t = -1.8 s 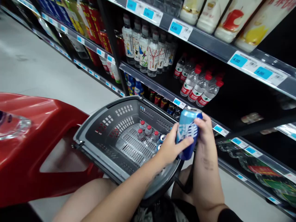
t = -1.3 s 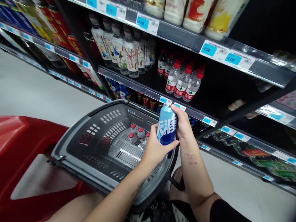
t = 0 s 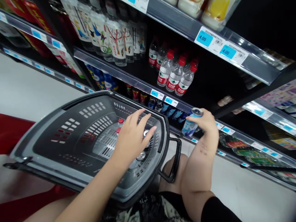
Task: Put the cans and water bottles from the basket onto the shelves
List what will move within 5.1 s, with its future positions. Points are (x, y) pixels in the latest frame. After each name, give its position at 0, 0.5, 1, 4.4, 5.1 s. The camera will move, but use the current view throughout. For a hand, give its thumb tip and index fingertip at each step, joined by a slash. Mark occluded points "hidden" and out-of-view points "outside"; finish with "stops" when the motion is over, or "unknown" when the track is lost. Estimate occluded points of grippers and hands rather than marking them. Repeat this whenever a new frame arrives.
blue beer can: (192, 123) (178, 126) (181, 125) hidden hidden
silver beer can: hidden hidden hidden (126, 144) (154, 122)
left hand: (154, 127)/(151, 116) (156, 129)/(154, 119) (154, 129)/(151, 120) (90, 114)/(88, 122) (162, 140)/(151, 132)
right hand: (187, 118)/(195, 114) (176, 122)/(183, 118) (181, 122)/(187, 121) (123, 154)/(136, 144) (153, 111)/(151, 101)

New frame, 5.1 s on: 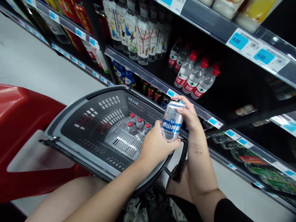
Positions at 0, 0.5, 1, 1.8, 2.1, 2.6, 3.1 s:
silver beer can: (173, 121) (166, 122) (175, 112) (185, 109) (185, 112) (183, 116) hidden
left hand: (178, 140)/(167, 130) (175, 127)/(165, 122) unknown
right hand: (175, 109)/(172, 100) (173, 94)/(160, 100) (176, 102)/(180, 96) (179, 113)/(185, 104) (179, 117)/(183, 107) (177, 117)/(183, 113) unknown

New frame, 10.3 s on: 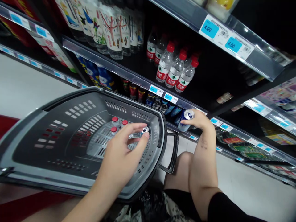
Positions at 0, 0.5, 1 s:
blue beer can: (186, 120) (175, 118) hidden
left hand: (151, 132)/(148, 128) (152, 133)/(151, 130) (141, 129)/(142, 131)
right hand: (181, 121)/(187, 116) (173, 118)/(178, 114) unknown

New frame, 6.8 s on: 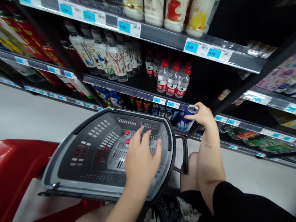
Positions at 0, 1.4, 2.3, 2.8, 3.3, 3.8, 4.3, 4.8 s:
blue beer can: (187, 118) (177, 120) (176, 120) (177, 120) hidden hidden hidden hidden
left hand: (157, 140)/(151, 132) (140, 146)/(139, 139) (146, 148)/(146, 142) (154, 183)/(152, 161) (152, 178)/(151, 159) (156, 177)/(151, 158) (144, 174)/(146, 158) (126, 162)/(118, 145)
right hand: (185, 117)/(193, 109) (175, 121)/(178, 115) (174, 119)/(179, 114) (174, 115)/(176, 112) (152, 131)/(154, 123) (141, 143)/(143, 137) (142, 141)/(145, 137) (141, 148)/(144, 143)

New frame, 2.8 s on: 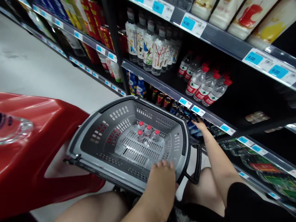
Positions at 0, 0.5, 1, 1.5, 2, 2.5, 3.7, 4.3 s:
small red-capped water bottle: (155, 136) (155, 136) (153, 136) (157, 139) (165, 137) (181, 130) (179, 132) (183, 136)
left hand: (172, 184)/(171, 161) (171, 178)/(170, 158) (174, 179)/(170, 157) (165, 171)/(166, 155) (152, 153)/(146, 134) (188, 153)/(177, 137) (165, 138)/(171, 135) (164, 137)/(173, 138)
right hand: (192, 120)/(195, 118) (174, 131)/(176, 123) (154, 137)/(156, 132) (154, 135)/(158, 132) (163, 144)/(163, 140) (183, 103)/(185, 108) (187, 101)/(185, 104) (201, 111)/(199, 117)

